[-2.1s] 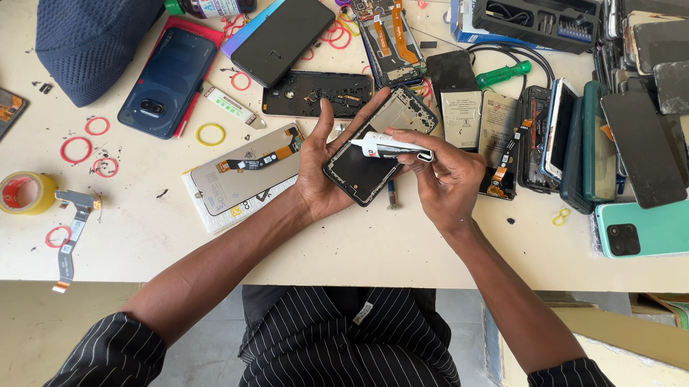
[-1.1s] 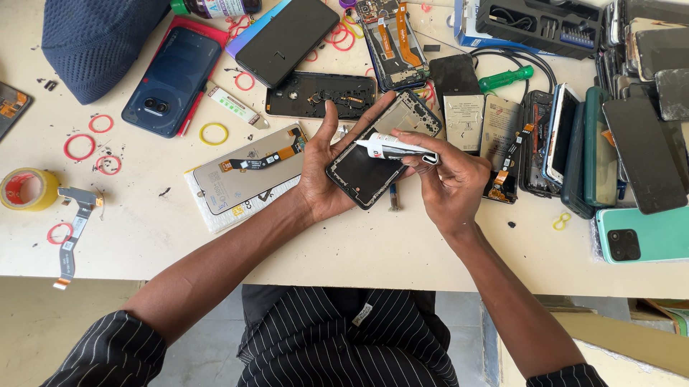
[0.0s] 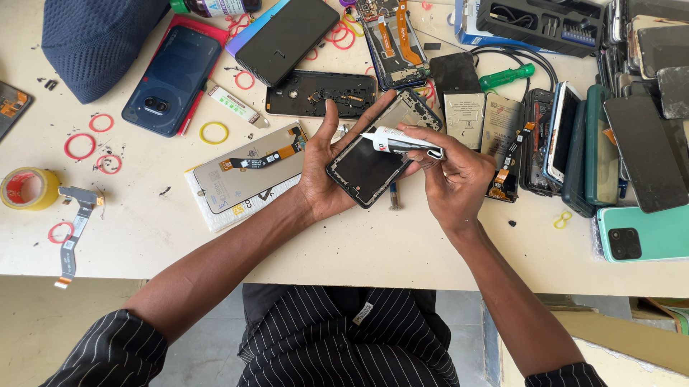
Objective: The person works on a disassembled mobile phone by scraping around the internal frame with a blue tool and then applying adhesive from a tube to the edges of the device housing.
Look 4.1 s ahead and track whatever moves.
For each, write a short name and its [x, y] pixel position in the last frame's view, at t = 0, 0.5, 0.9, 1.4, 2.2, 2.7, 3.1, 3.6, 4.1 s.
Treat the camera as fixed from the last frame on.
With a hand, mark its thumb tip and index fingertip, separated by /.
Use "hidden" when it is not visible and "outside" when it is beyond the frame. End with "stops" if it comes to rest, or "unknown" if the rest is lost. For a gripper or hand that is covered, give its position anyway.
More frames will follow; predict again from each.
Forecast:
white and black adhesive tube: [404, 144] [407, 140] [408, 140] [413, 137] [418, 134] [419, 133] [421, 131] [424, 129] [427, 128]
right hand: [415, 147]/[411, 127] [418, 147]/[412, 124] [417, 145]/[416, 123] [420, 142]/[420, 120] [428, 139]/[424, 117] [431, 140]/[427, 116] [432, 138]/[429, 114] [430, 132]/[434, 110] [432, 131]/[436, 110]

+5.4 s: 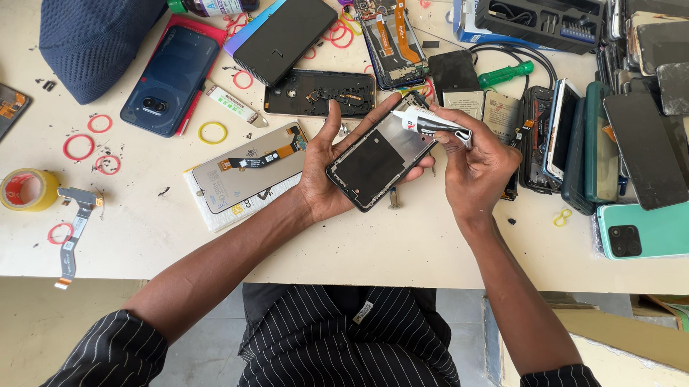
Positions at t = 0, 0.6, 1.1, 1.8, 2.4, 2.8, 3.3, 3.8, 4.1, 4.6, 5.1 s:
white and black adhesive tube: [434, 125] [437, 123] [439, 121] [444, 119] [446, 117] [448, 115] [449, 115] [451, 112] [454, 112] stops
right hand: [438, 128]/[442, 106] [438, 126]/[444, 104] [442, 123]/[447, 102] [445, 123]/[452, 102] [449, 121]/[456, 100] [450, 120]/[457, 98] [451, 118]/[458, 97] [453, 117]/[461, 96] [455, 115]/[463, 94] [457, 114]/[465, 95] [459, 114]/[468, 94]

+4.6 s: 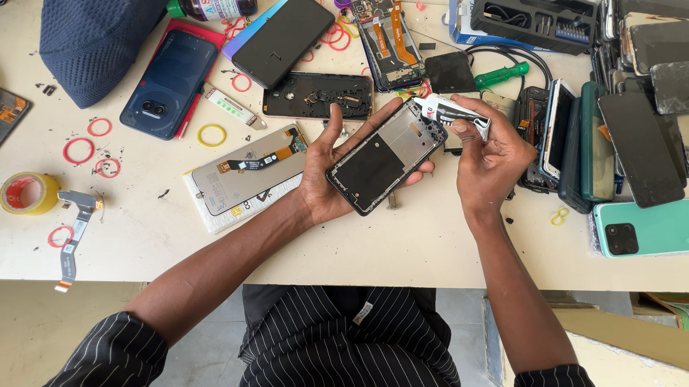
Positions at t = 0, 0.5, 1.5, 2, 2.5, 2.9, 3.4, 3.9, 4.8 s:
open black phone frame: [386, 155] [387, 155] [387, 155] [382, 147] [370, 156] [373, 158] [379, 164] [370, 155] [365, 160]
white and black adhesive tube: [452, 114] [455, 113] [457, 114] [476, 109] [447, 115] [404, 122] [404, 119] [399, 105] [361, 143]
left hand: [326, 99]/[402, 98] [328, 99]/[403, 98] [327, 101]/[401, 99] [344, 108]/[390, 85] [324, 111]/[362, 80] [317, 111]/[355, 89] [324, 118]/[371, 115] [318, 123]/[354, 103] [327, 118]/[365, 103]
right hand: [454, 116]/[462, 98] [456, 116]/[465, 97] [457, 117]/[466, 98] [479, 108]/[482, 91] [468, 108]/[455, 97] [411, 131]/[410, 107] [409, 127]/[411, 102] [403, 116]/[405, 90] [368, 147]/[368, 125]

